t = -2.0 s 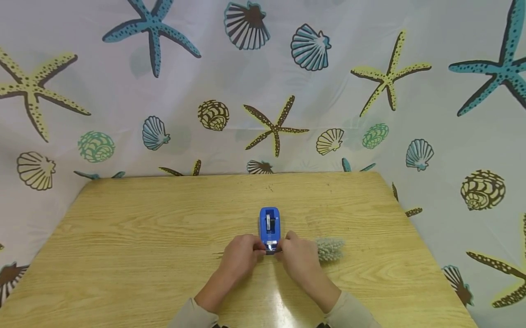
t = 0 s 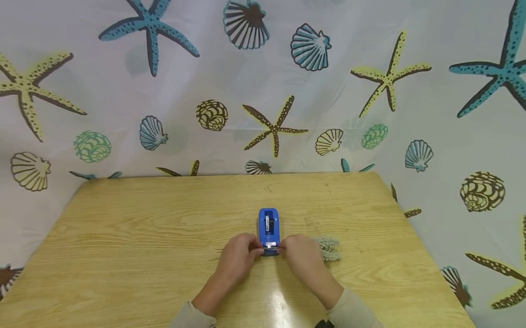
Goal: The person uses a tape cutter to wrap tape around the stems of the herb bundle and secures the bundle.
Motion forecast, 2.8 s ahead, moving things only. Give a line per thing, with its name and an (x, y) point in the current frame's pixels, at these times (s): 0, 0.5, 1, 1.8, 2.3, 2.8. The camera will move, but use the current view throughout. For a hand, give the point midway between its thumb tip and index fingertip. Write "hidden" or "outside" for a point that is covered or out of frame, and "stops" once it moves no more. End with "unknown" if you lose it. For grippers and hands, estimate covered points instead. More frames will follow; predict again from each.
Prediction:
left hand: (249, 241) (247, 241) (247, 240) (248, 221) (251, 216) (250, 247)
right hand: (263, 242) (262, 241) (263, 241) (258, 240) (259, 243) (255, 250)

